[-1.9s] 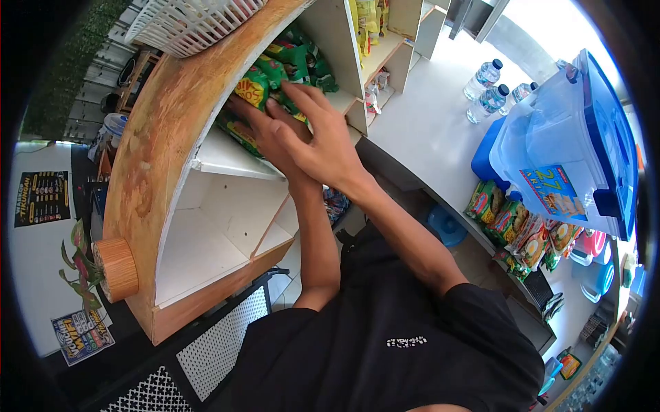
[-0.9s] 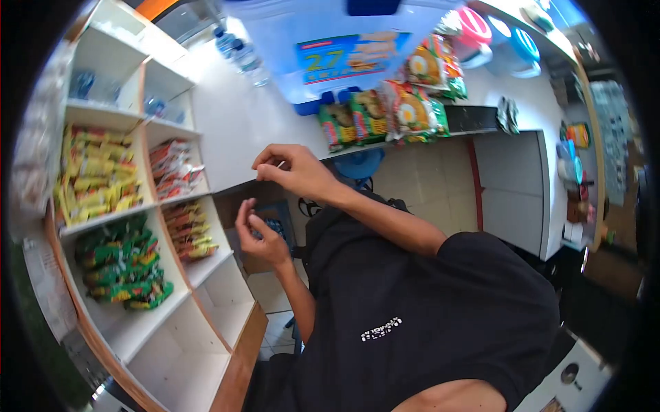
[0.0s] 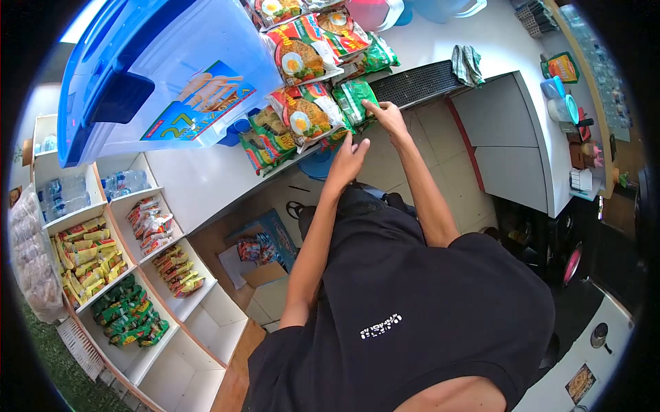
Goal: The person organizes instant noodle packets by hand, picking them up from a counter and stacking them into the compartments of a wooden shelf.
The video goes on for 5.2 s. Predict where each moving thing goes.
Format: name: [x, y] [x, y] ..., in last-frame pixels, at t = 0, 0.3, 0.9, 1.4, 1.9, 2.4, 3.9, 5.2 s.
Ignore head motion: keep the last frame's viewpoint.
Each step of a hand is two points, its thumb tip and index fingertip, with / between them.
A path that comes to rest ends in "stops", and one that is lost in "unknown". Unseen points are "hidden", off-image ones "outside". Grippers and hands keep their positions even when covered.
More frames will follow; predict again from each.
green noodle packets: [356, 101] [355, 100] [395, 92] [237, 184] [152, 294] [131, 338] hidden [142, 343]
left hand: [368, 139]/[349, 134] [371, 135]/[349, 132] [378, 165]/[368, 152] [244, 233]/[205, 190] [158, 326]/[147, 314] [142, 307]/[138, 315] [156, 291]/[149, 293] [230, 214]/[235, 205]
right hand: [363, 103]/[373, 109] [361, 102]/[375, 101] [403, 100]/[412, 94] [261, 207]/[276, 130] [169, 312]/[148, 263] [143, 365]/[118, 338] [135, 359]/[133, 359] [275, 193]/[274, 191]

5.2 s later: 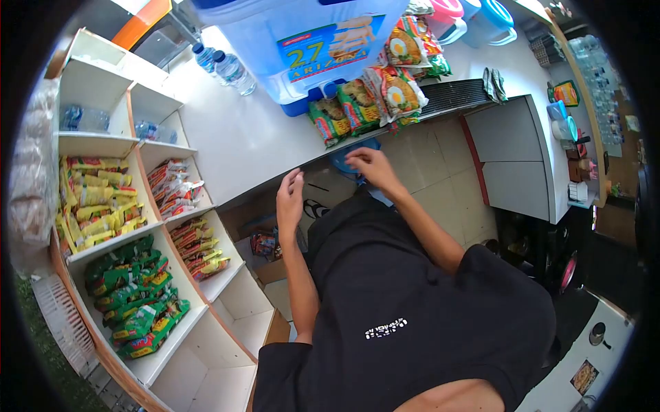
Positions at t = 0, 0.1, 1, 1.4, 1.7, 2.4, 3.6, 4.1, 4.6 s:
red and white noodle packet: [406, 45] [406, 45] [406, 45] [403, 34] [402, 35] [414, 35] [241, 142] [194, 148] [203, 151]
left hand: [298, 176]/[299, 170] [320, 159]/[322, 153] [393, 96]/[378, 94] [391, 97]/[371, 96] [393, 101]/[367, 99] [394, 102]/[368, 96] [205, 182]/[209, 167] [186, 195]/[184, 190] [188, 195]/[188, 182]
right hand: [351, 159]/[348, 159] [386, 150]/[379, 150] [417, 86]/[425, 74] [407, 57]/[422, 38] [405, 45]/[420, 44] [414, 38]/[411, 39] [261, 144]/[265, 129] [215, 153]/[224, 137] [227, 160]/[233, 137]

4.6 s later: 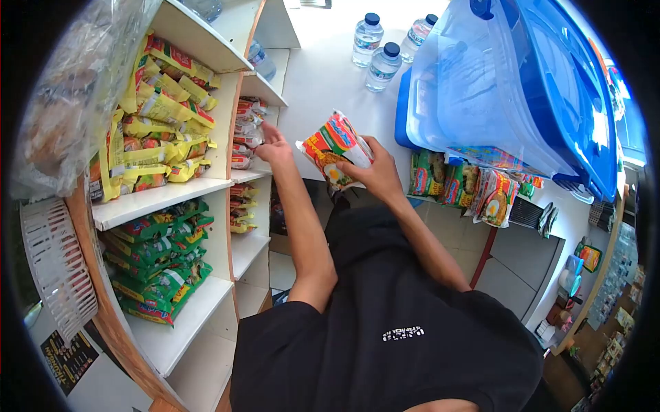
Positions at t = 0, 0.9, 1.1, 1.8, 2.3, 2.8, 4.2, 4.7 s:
red and white noodle packet: [336, 151] [253, 120] [254, 118] [260, 131] [302, 157] [302, 157] hidden hidden
red and white noodle packets: [495, 198] [495, 198] [495, 198] [495, 198] [495, 196] [492, 195] [335, 171] [260, 130]
left hand: [253, 144]/[259, 129] [230, 126]/[231, 116] [241, 113]/[236, 110] [273, 129]/[242, 128] [470, 200]/[469, 187] [495, 206]/[485, 193] [215, 140]/[212, 145] [220, 116]/[223, 116]
right hand: [340, 164]/[355, 141] [272, 127]/[276, 112] [298, 143]/[298, 136] [395, 197]/[392, 186] [510, 211]/[515, 208] [498, 211]/[498, 203] [343, 191]/[357, 160] [273, 150]/[268, 115]

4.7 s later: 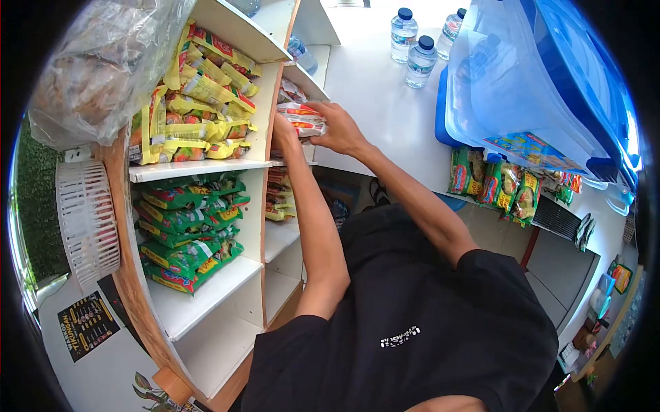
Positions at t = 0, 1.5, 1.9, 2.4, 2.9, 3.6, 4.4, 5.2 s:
red and white noodle packets: [301, 119] [292, 125] [289, 139] [289, 139] [289, 139] [289, 139] [289, 139] hidden
red and white noodle packets: [579, 174] [579, 174] [579, 174] [579, 174] [582, 176] [582, 190] [459, 201] [315, 139]
left hand: [261, 105]/[265, 105] [269, 125]/[261, 134] [329, 139]/[303, 140] [475, 206]/[479, 200] [545, 219]/[546, 213] [527, 215]/[529, 207] [341, 160]/[342, 146] [273, 110]/[270, 119]
right hand: [313, 138]/[308, 104] [316, 137]/[317, 125] [361, 149]/[358, 141] [516, 220]/[509, 207] [576, 184]/[570, 178] [578, 198]/[572, 189] [470, 195]/[454, 177] [317, 162]/[302, 125]

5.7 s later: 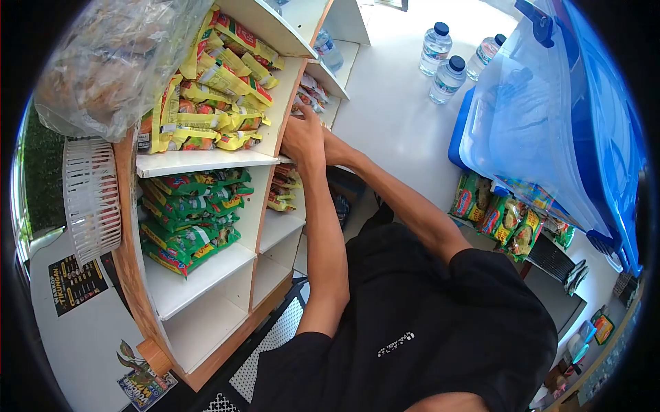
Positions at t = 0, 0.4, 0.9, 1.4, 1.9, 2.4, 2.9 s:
red and white noodle packets: [296, 113] [300, 130] [298, 143] stops
left hand: [304, 102]/[280, 107] [318, 122]/[288, 116] [308, 157]/[322, 145] [293, 155]/[314, 132] [312, 158]/[312, 140] [302, 169]/[315, 148] [332, 168]/[338, 156]
right hand: [296, 159]/[289, 125] [305, 157]/[293, 123] [302, 130]/[300, 125] [285, 132]/[295, 122] [304, 147]/[301, 137] [287, 143]/[295, 134] [293, 144]/[302, 135]

